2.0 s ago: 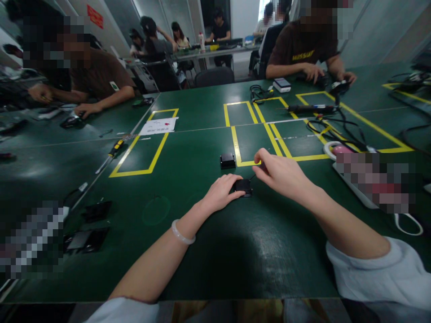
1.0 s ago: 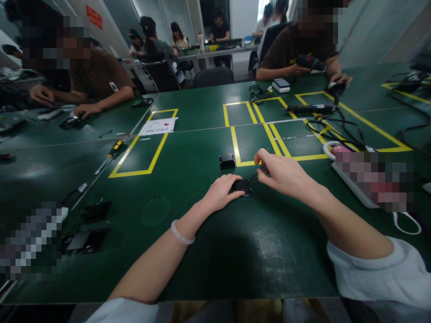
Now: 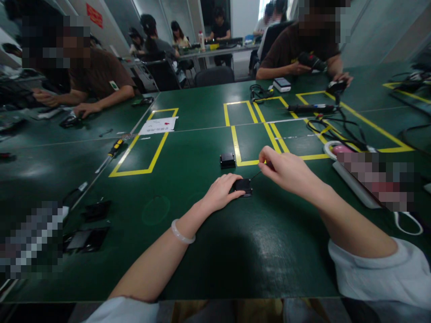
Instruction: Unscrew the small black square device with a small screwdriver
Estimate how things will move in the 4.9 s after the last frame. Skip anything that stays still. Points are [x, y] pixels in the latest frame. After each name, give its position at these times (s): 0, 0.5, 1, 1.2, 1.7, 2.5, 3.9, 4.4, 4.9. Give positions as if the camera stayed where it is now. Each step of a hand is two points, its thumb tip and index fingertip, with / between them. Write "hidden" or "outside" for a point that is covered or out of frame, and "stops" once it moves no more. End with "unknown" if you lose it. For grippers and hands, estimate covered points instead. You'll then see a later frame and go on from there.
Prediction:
small screwdriver: [262, 170] [261, 171] [261, 171] [259, 173] stops
right hand: [260, 164]/[261, 163] [258, 167]/[259, 166] [256, 168]/[257, 166] [253, 169]/[260, 169] [253, 172]/[259, 171] [254, 174]/[258, 173] stops

